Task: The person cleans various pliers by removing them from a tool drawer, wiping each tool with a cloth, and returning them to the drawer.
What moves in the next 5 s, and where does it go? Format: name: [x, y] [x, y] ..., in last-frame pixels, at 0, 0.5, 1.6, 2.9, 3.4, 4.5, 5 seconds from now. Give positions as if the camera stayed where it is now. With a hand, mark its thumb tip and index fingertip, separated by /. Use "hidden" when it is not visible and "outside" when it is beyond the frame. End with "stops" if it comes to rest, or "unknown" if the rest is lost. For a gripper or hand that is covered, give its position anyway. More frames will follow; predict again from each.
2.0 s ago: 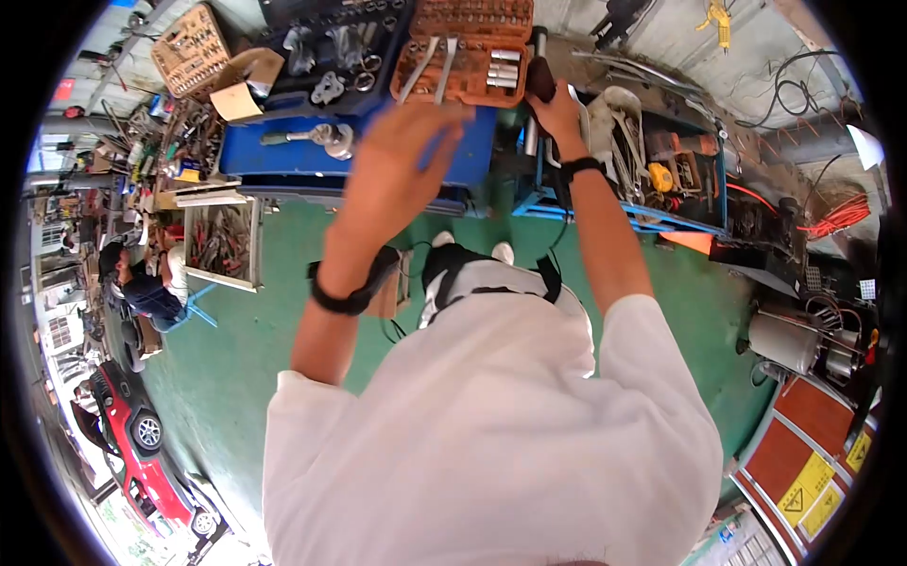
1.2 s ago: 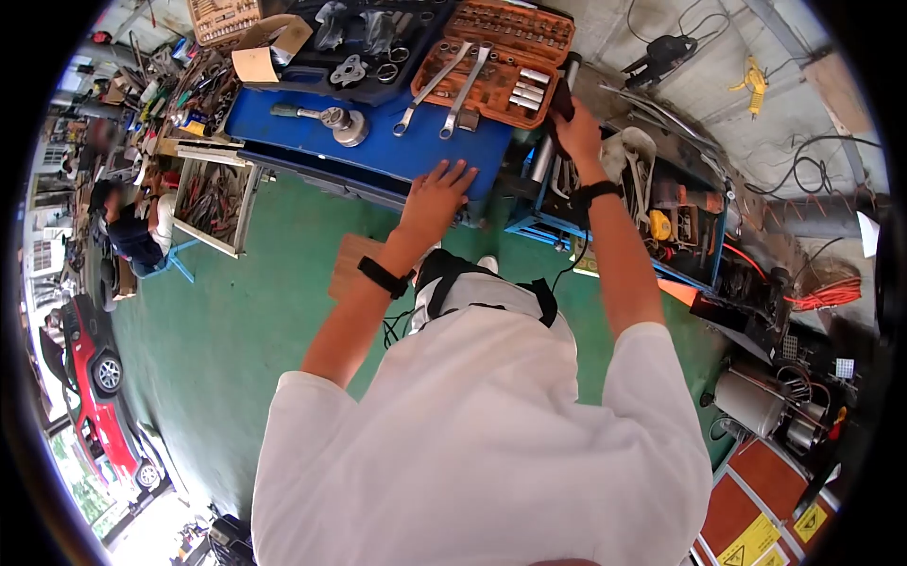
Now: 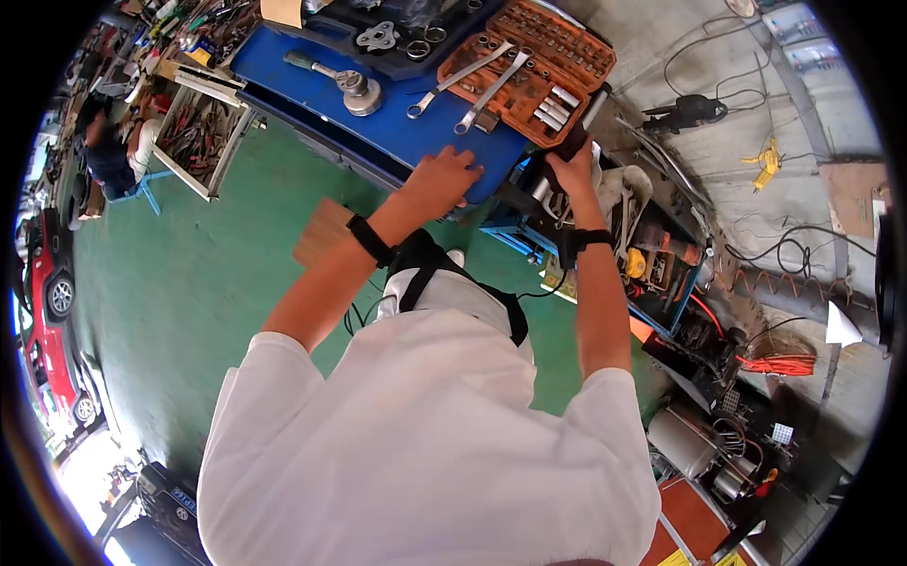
maroon cloth: [571, 143] [598, 102] [480, 249] [177, 210] [190, 195] stops
left hand: [459, 204]/[480, 172] [459, 229]/[478, 170] [306, 305]/[306, 240] [174, 209]/[175, 209] [190, 198]/[188, 198] [188, 189]/[185, 190] [191, 190]/[183, 193]
right hand: [544, 150]/[591, 132] [571, 102]/[574, 91] [460, 235]/[499, 221] [200, 187]/[208, 174] [190, 165]/[192, 159] [228, 130]/[220, 132] [226, 130]/[219, 133]

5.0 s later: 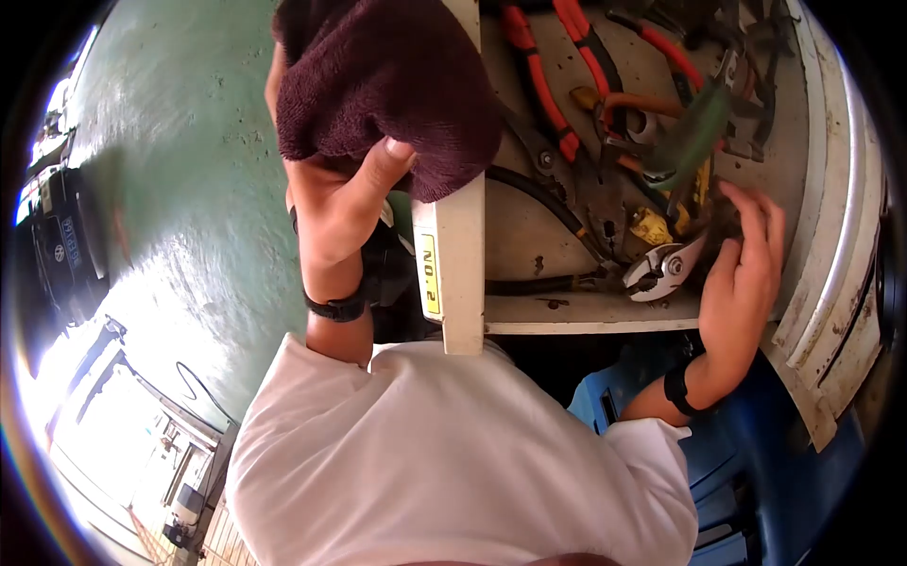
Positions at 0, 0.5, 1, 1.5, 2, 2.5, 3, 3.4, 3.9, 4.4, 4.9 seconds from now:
maroon cloth: [390, 92] [381, 168] outside [369, 53] [383, 217] [383, 131] outside [387, 17] [374, 30] [370, 42] [365, 45]
green-handled pliers: [694, 127] [694, 127] [694, 127] [694, 127] [694, 127] [694, 127] [694, 127] [694, 127] [694, 127] [702, 150] [708, 174]
left hand: [408, 147]/[348, 50] [411, 202]/[354, 134] [405, 3]/outside [410, 90]/[347, 28] [415, 257]/[357, 182] [424, 174]/[331, 103] outside [394, 39]/outside [385, 92]/[350, 22] [346, 78]/[341, 22] [342, 77]/[343, 22]
right hand: [741, 248]/[729, 188] [747, 229]/[742, 197] [748, 230]/[744, 201] [750, 237]/[749, 211] [747, 232]/[743, 206] [749, 227]/[742, 198] [774, 255]/[791, 238] [773, 256]/[805, 251] [849, 227]/[838, 178] [602, 169]/[574, 38] [731, 202]/[705, 141]

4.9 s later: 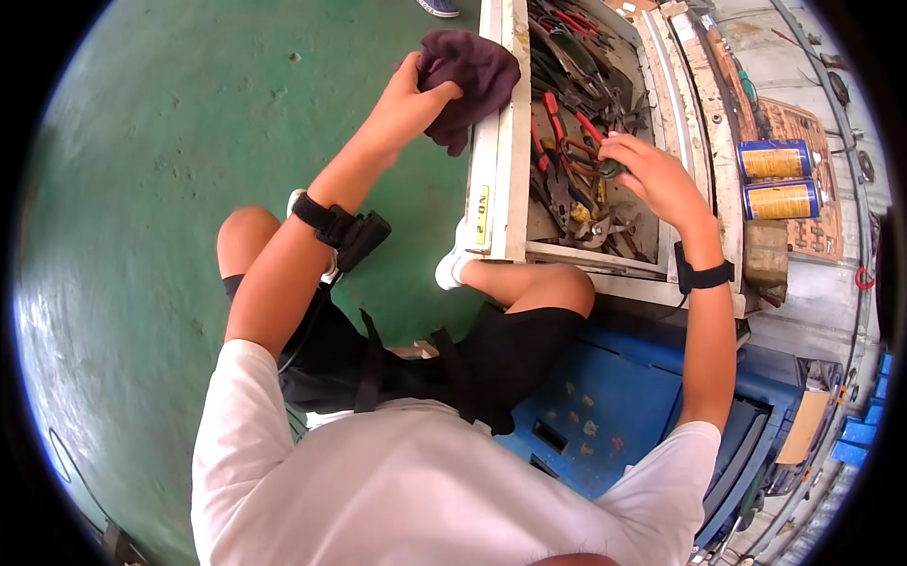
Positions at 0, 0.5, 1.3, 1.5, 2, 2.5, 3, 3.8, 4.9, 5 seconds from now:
maroon cloth: [469, 79] [468, 82] [467, 82] [467, 82] [495, 135] [480, 130] [499, 149] [416, 88] [284, 128] [300, 115]
red-handled snap ring pliers: [590, 130] [590, 130] [618, 143] [660, 160] [663, 197] [664, 195] [551, 170] [458, 113] [364, 189] [370, 175]
green-handled pliers: [612, 164] [637, 176] [620, 186] stops
left hand: [459, 87]/[452, 63] [456, 89]/[451, 65] [448, 82]/[450, 51] [445, 81]/[454, 43] [458, 124]/[500, 73] [460, 126]/[492, 76] [484, 206]/[514, 100] [380, 53]/[442, 41] [252, 100]/[305, 80] [243, 85]/[305, 72]
right hand: [623, 182]/[608, 154] [650, 189]/[632, 164] [624, 175]/[622, 108] [685, 187]/[709, 132] [690, 281]/[757, 264] [653, 300]/[778, 245] [548, 302]/[701, 202] [420, 265]/[610, 175] [350, 265]/[324, 259] [356, 244]/[337, 258]

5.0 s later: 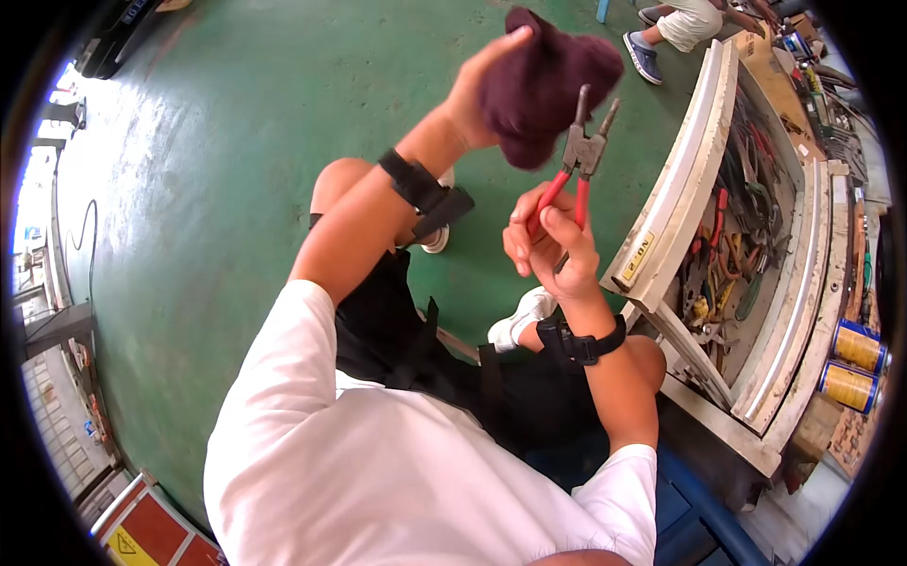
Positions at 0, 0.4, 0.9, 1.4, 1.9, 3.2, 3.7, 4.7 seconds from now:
maroon cloth: [546, 85] [578, 151] [565, 138] [473, 126] [519, 167] [541, 197] [554, 195] [513, 226]
red-handled snap ring pliers: [578, 167] [584, 178] [567, 196] [601, 181] [518, 158] [530, 177] [504, 143] [525, 181]
left hand: [515, 30]/[563, 55] [499, 144]/[585, 156] [543, 197]/[587, 161] [498, 84]/[488, 110] [546, 162]/[538, 159] [551, 148]/[548, 151] [516, 105]/[514, 108] [547, 165]/[544, 160]
right hand: [546, 210]/[518, 214] [619, 222]/[525, 244] [609, 208]/[495, 221] [595, 219]/[541, 179] [489, 219]/[540, 170] [534, 204]/[556, 194] [542, 205]/[558, 198] [524, 201]/[517, 193]

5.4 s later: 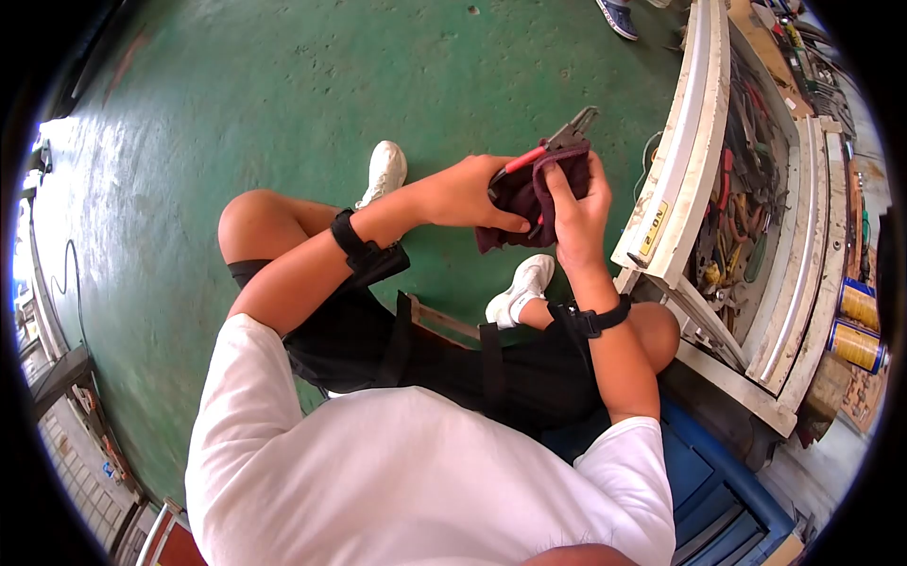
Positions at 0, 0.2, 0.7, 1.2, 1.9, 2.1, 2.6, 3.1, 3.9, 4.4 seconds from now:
maroon cloth: [536, 198] [533, 190] [541, 196] [548, 183] [527, 159] [527, 155] [518, 178] [512, 167] [536, 178] [526, 174]
red-handled snap ring pliers: [547, 149] [550, 142] [549, 149] [571, 142] [578, 133] [577, 133] [546, 146] [525, 118] [543, 131] [543, 130]
left hand: [528, 231]/[533, 179] [528, 202]/[522, 176] [535, 155]/[517, 168] [515, 119]/[531, 149] [493, 148]/[539, 166] [470, 104]/[535, 120] [519, 141]/[530, 153] [511, 136]/[517, 130] [516, 175]/[525, 174] [521, 154]/[506, 159]
right hand: [562, 155]/[552, 159] [565, 153]/[559, 151] [556, 160]/[553, 159] [581, 157]/[574, 141] [584, 150]/[573, 135] [584, 149]/[580, 144] [542, 166]/[542, 158] [524, 169]/[532, 144] [556, 162]/[556, 158] [550, 157]/[545, 162]

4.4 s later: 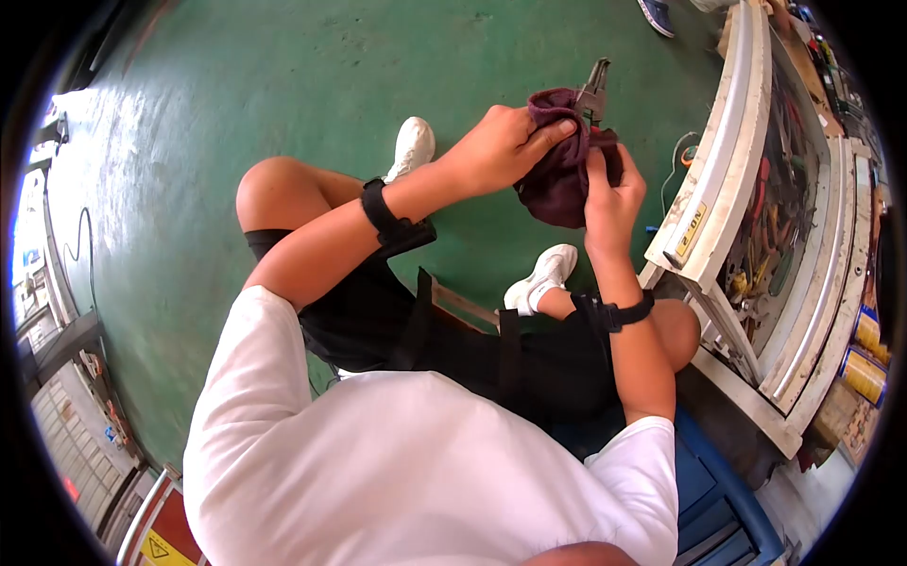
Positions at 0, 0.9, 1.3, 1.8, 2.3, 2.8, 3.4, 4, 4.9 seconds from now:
maroon cloth: [565, 160] [542, 144] [554, 158] [545, 149] [558, 156] [553, 148] [540, 130] [547, 146] [558, 149]
red-handled snap ring pliers: [587, 116] [573, 93] [581, 109] [557, 93] [578, 98] [568, 92] [569, 75] [572, 89] [576, 85]
left hand: [563, 138]/[545, 143] [530, 86]/[516, 117] [542, 108]/[536, 107] [528, 74]/[557, 106] [556, 112]/[554, 122] [547, 130]/[547, 124] [542, 93]/[533, 82] [552, 92]/[553, 93] [556, 121]/[550, 127]
right hand: [593, 144]/[586, 150] [572, 141]/[568, 121] [585, 137]/[577, 133] [562, 160]/[570, 145] [605, 147]/[578, 135] [587, 140]/[568, 121] [572, 140]/[556, 122] [573, 150]/[561, 145] [596, 143]/[581, 141]

